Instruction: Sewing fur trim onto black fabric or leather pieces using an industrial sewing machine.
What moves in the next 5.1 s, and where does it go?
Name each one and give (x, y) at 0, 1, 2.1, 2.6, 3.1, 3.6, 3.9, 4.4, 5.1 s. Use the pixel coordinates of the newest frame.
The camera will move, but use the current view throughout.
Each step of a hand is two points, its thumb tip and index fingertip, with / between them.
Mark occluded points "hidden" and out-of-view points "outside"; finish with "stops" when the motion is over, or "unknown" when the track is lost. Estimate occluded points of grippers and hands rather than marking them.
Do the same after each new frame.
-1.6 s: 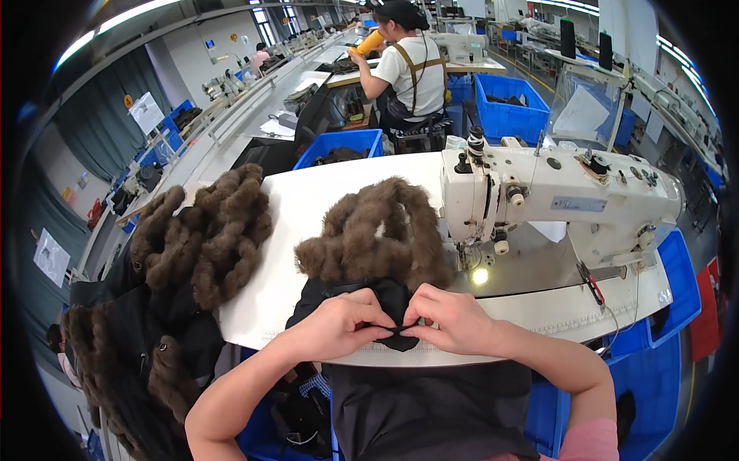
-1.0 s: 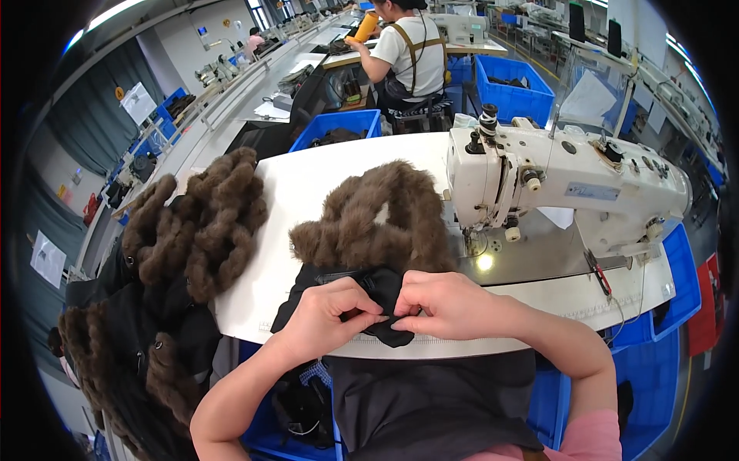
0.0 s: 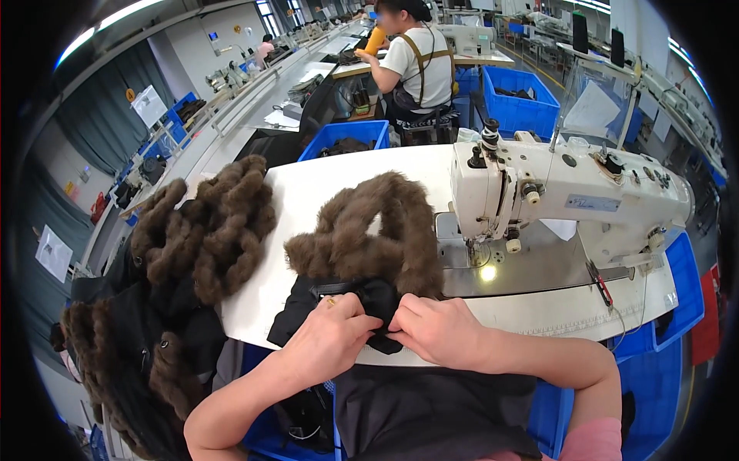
black fabric bag with brown fur trim and handles: (360, 263) (369, 233) (389, 225) (390, 236) (403, 230) (395, 238) (381, 241) stops
left hand: (370, 336)/(380, 326) (419, 297)/(415, 294) (471, 286)/(473, 264) (481, 290)/(485, 270) (475, 291)/(476, 283) (464, 295)/(468, 278) (456, 296)/(462, 278) (452, 300)/(461, 288) (450, 289)/(455, 269)
right hand: (396, 336)/(406, 328) (439, 292)/(439, 289) (383, 251)/(387, 204) (387, 268)/(386, 237) (480, 300)/(474, 279) (481, 271)/(485, 273) (468, 276)/(474, 284) (458, 285)/(467, 282) (468, 274)/(477, 288)

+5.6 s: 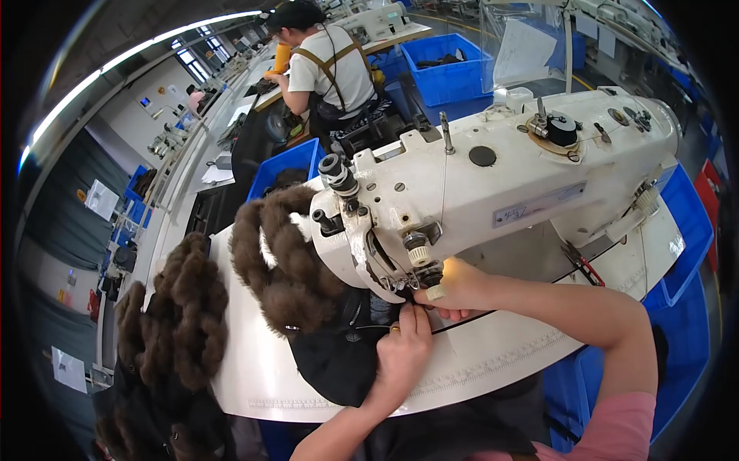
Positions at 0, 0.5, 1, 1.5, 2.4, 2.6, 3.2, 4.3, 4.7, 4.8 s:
black fabric bag with brown fur trim and handles: (312, 305) (310, 299) (300, 301) (287, 287) (336, 293) (334, 295) (340, 292) stops
left hand: (416, 329)/(415, 305) (414, 319)/(414, 297) (409, 320)/(411, 299) (379, 347)/(394, 322) (383, 316)/(375, 302) (376, 318)/(372, 306) (379, 320)/(375, 310) (378, 331)/(377, 322) stops
right hand: (423, 294)/(442, 309) (430, 288)/(443, 304) (430, 292)/(446, 295) (420, 306)/(419, 301) (436, 285)/(438, 278) (435, 286)/(434, 277) (440, 279)/(442, 273) (437, 289)/(439, 279) (451, 293)/(447, 285) (454, 294)/(447, 287)

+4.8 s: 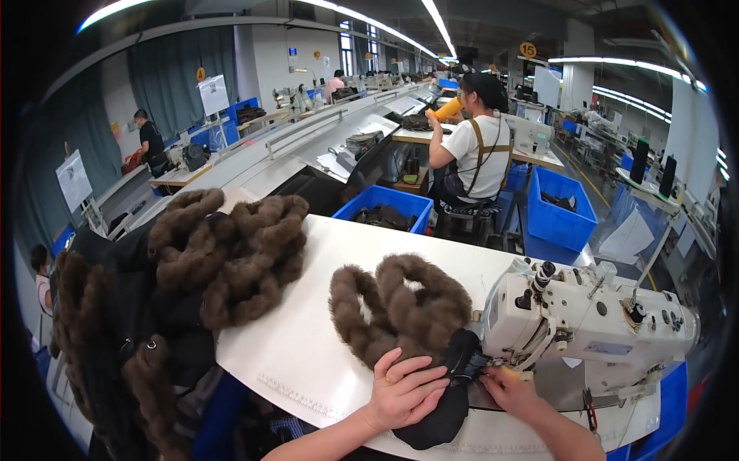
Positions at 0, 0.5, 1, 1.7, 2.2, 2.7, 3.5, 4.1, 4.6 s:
black fabric bag with brown fur trim and handles: (413, 343) (416, 343) (414, 342) (404, 342) (398, 327) (384, 342) (378, 342) (378, 335) (392, 341)
left hand: (439, 389)/(445, 381) (443, 390)/(449, 383) (442, 389)/(446, 382) (482, 396)/(482, 389) (468, 380)/(465, 372) (454, 375)/(452, 365) (458, 377)/(451, 378) (440, 391)/(447, 378) (454, 398)/(456, 386)
right hand: (485, 389)/(483, 381) (489, 381)/(492, 375) (486, 381)/(488, 376) (480, 379)/(480, 376) (476, 382)/(483, 384) (474, 391)/(476, 387) (476, 386)/(474, 382) (470, 407)/(474, 407) (477, 404)/(473, 391)

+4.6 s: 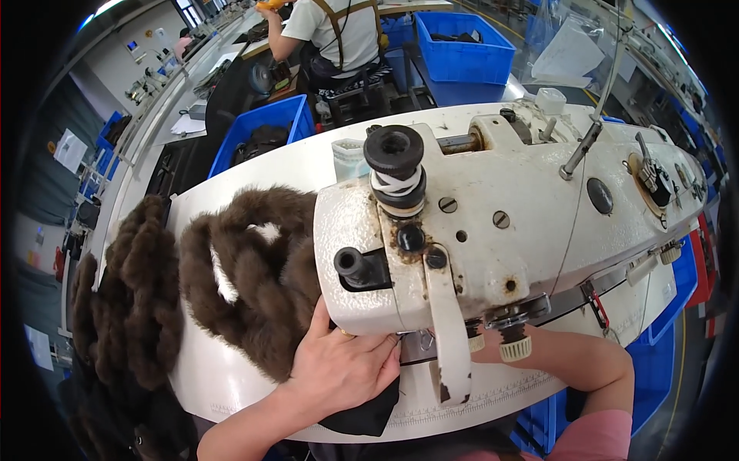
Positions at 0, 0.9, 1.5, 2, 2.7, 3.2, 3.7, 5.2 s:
black fabric bag with brown fur trim and handles: (289, 311) (275, 338) (276, 342) (282, 350) (288, 371) (292, 369) (286, 352) (310, 345)
left hand: (396, 355)/(394, 334) (393, 354)/(405, 329) (404, 354)/(403, 332) (411, 351)/(405, 333) (413, 353)/(411, 338) (403, 356)/(407, 344) (410, 361)/(406, 327) (425, 361)/(420, 334)
right hand: (438, 337)/(427, 320) (446, 314)/(449, 311) (446, 328)/(446, 321) (446, 324)/(446, 318) (438, 327)/(433, 315) (426, 321)/(434, 317) (437, 320)/(447, 314) (439, 321)/(439, 316)

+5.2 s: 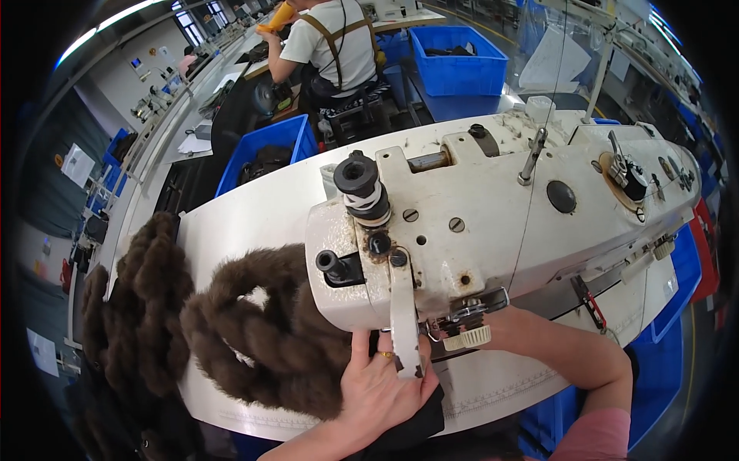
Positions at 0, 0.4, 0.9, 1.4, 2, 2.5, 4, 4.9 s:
black fabric bag with brown fur trim and handles: (314, 352) (307, 360) (313, 355) (305, 354) (300, 346) (311, 331) (329, 260) (329, 244)
left hand: (424, 365)/(418, 340) (414, 365)/(410, 341) (418, 366)/(419, 341) (417, 366)/(419, 337) (406, 353)/(406, 332) (397, 418)/(397, 416) (371, 353)/(356, 348) (351, 328)/(349, 336)
right hand: (438, 328)/(438, 323) (429, 327)/(433, 324) (449, 330)/(449, 330) (450, 333)/(455, 333) (443, 329)/(452, 326) (420, 346)/(406, 322) (398, 325)/(399, 308) (378, 327)/(384, 308)

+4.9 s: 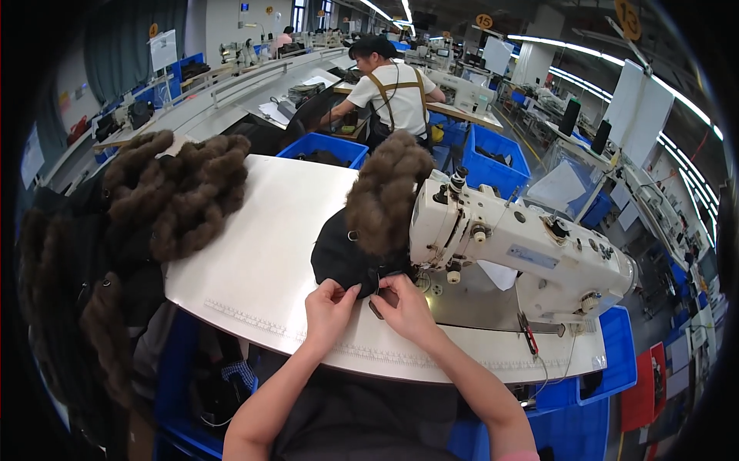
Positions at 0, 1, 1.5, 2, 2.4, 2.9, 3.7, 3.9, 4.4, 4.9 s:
black fabric bag with brown fur trim and handles: (375, 225) (385, 223) (379, 245) (373, 236) (368, 228) (373, 222) (364, 238) (359, 244) (360, 260) (364, 255)
left hand: (359, 288)/(351, 296) (394, 271)/(391, 285) (396, 310)/(390, 319) (362, 289)/(336, 275) (376, 269)/(346, 251) (372, 252)/(350, 238) (355, 279)/(364, 278) (355, 279)/(370, 283) (363, 314)/(373, 317) (389, 323)/(383, 315)
right hand: (376, 297)/(386, 286) (370, 342)/(376, 294) (402, 312)/(408, 288) (391, 313)/(392, 297) (379, 323)/(378, 298) (394, 308)/(401, 282) (408, 318)/(396, 292) (407, 316)/(400, 298) (410, 316)/(407, 307) (406, 314)/(401, 299)

